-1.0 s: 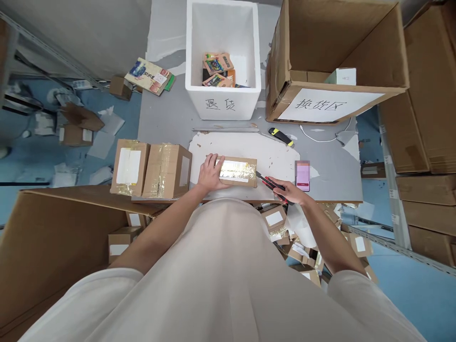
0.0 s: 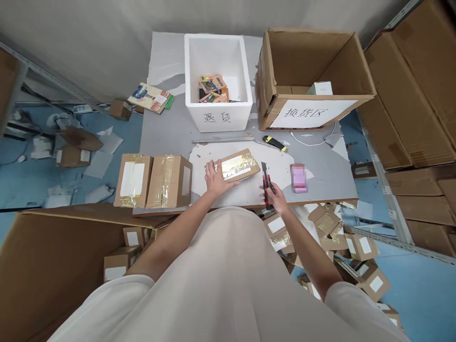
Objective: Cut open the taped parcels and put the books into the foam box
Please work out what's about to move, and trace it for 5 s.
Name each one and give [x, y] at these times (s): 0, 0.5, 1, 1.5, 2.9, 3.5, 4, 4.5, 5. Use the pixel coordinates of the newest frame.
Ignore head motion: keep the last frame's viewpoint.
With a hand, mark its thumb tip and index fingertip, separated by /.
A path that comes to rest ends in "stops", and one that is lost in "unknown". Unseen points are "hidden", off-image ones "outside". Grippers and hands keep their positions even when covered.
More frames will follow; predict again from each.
taped cardboard parcel: [239, 166] [234, 169] [235, 169] [231, 172] [236, 171] [235, 171] [232, 171] [237, 179] [237, 180]
red and black utility knife: [266, 184] [254, 164] [256, 194] [264, 164] [270, 177] [281, 189] [261, 174] [264, 172] [263, 185]
left hand: [238, 183]/[219, 161] [229, 192]/[224, 180] [225, 155]/[225, 147] [217, 180]/[206, 174] [230, 186]/[222, 158] [231, 185]/[221, 156] [215, 188]/[214, 183] [216, 177]/[215, 184] [220, 198]/[218, 191]
right hand: [268, 189]/[266, 185] [254, 162]/[255, 161] [258, 190]/[255, 192] [264, 162]/[263, 163] [269, 180]/[266, 170] [277, 192]/[275, 183] [253, 180]/[259, 179] [256, 175]/[262, 178] [255, 197]/[259, 192]

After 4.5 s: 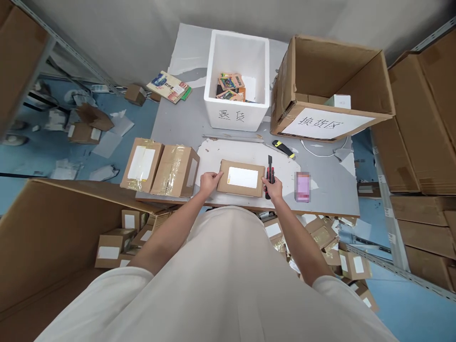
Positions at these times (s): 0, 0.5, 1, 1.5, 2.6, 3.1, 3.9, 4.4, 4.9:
red and black utility knife: [270, 176] [267, 188] [273, 170] [272, 164] [244, 175] [289, 184] [280, 187] [281, 194] [278, 207]
left hand: [221, 173]/[219, 180] [222, 194]/[221, 188] [222, 173]/[221, 178] [229, 191]/[236, 185] [227, 189]/[235, 184] [228, 187]/[237, 181] [234, 191]/[235, 160] [235, 184]/[236, 160] [235, 185]/[235, 159]
right hand: [262, 178]/[267, 181] [257, 199]/[262, 195] [264, 174]/[270, 177] [267, 173]/[270, 167] [253, 177]/[236, 175] [305, 189]/[282, 181] [279, 191]/[278, 179] [283, 198]/[278, 186] [278, 214]/[275, 201]

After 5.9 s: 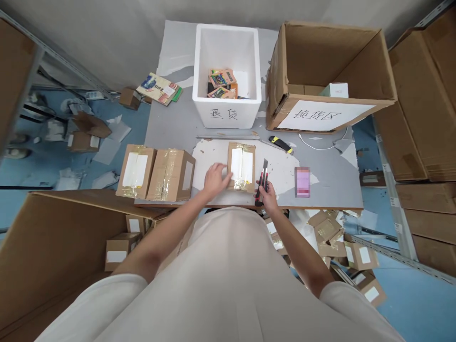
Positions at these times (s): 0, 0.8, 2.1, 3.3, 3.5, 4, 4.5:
taped cardboard parcel: [242, 167] [236, 169] [241, 169] [236, 166] [235, 168] [234, 173] [236, 168]
red and black utility knife: [262, 182] [269, 162] [288, 185] [271, 187] stops
left hand: [231, 172]/[228, 166] [227, 178]/[212, 163] [236, 185]/[229, 158] [229, 186]/[235, 177] [223, 190]/[224, 162] [216, 179]/[221, 157] [231, 176]/[232, 172]
right hand: [259, 185]/[261, 183] [268, 167]/[269, 163] [285, 193]/[283, 177] [251, 146]/[258, 139] [251, 174]/[247, 163] [247, 196]/[242, 186] [246, 180]/[244, 170]

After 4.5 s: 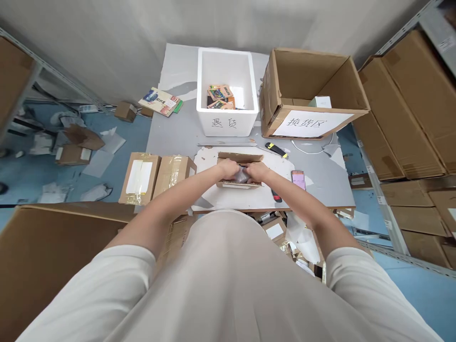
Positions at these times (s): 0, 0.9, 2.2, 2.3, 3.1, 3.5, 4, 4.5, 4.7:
taped cardboard parcel: [239, 172] [239, 171] [237, 157] [237, 156] [239, 144] stops
small orange book with tree picture: [244, 166] [244, 166] [241, 149] [252, 142] [256, 171] [255, 181] [252, 171] [258, 178] [254, 183]
left hand: [234, 180]/[234, 176] [226, 191]/[224, 155] [227, 176]/[224, 144] [225, 172]/[224, 141] [243, 182]/[248, 181] [249, 183]/[256, 184] [237, 185]/[239, 182] [242, 188]/[247, 186] [243, 188]/[249, 188]
right hand: [248, 183]/[245, 174] [268, 181]/[265, 171] [254, 153]/[252, 153] [264, 147]/[263, 148] [274, 150]/[271, 158] [267, 163]/[257, 151] [267, 153]/[262, 152] [270, 159]/[264, 144] [262, 157]/[256, 153]

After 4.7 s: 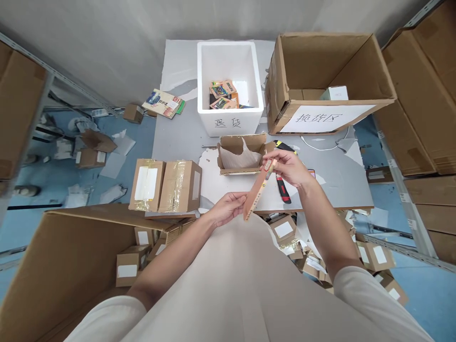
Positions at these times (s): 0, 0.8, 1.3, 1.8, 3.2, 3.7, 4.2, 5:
taped cardboard parcel: [242, 155] [242, 155] [242, 155] [237, 148] [239, 156] [301, 205] [386, 314] hidden
small orange book with tree picture: [259, 188] [252, 178] [253, 159] [240, 106] [223, 100] stops
white wrapping sheet: [239, 157] [239, 157] [239, 157] [239, 157] [212, 194] [252, 219] [310, 259] [305, 268]
left hand: [248, 198]/[254, 196] [237, 194]/[242, 190] [233, 182]/[237, 177] [224, 173]/[223, 165] [221, 173]/[223, 167] [259, 200]/[260, 190] [347, 272]/[349, 257] [273, 197]/[270, 191]
right hand: [267, 164]/[261, 159] [271, 157]/[262, 158] [268, 139]/[265, 138] [246, 104]/[247, 98] [258, 177]/[261, 166] [297, 234]/[311, 227] [343, 317]/[351, 314] [318, 230]/[315, 224]

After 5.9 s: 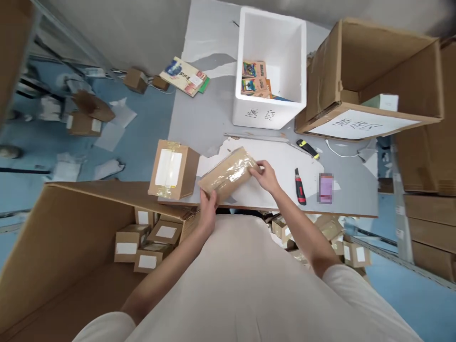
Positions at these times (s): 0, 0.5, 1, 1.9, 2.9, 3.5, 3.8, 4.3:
taped cardboard parcel: [228, 175] [267, 175] [263, 172] [260, 177] [262, 176] [260, 176] [261, 180] [258, 177]
right hand: [249, 170]/[253, 165] [288, 195]/[292, 187] [281, 189]/[283, 180] unknown

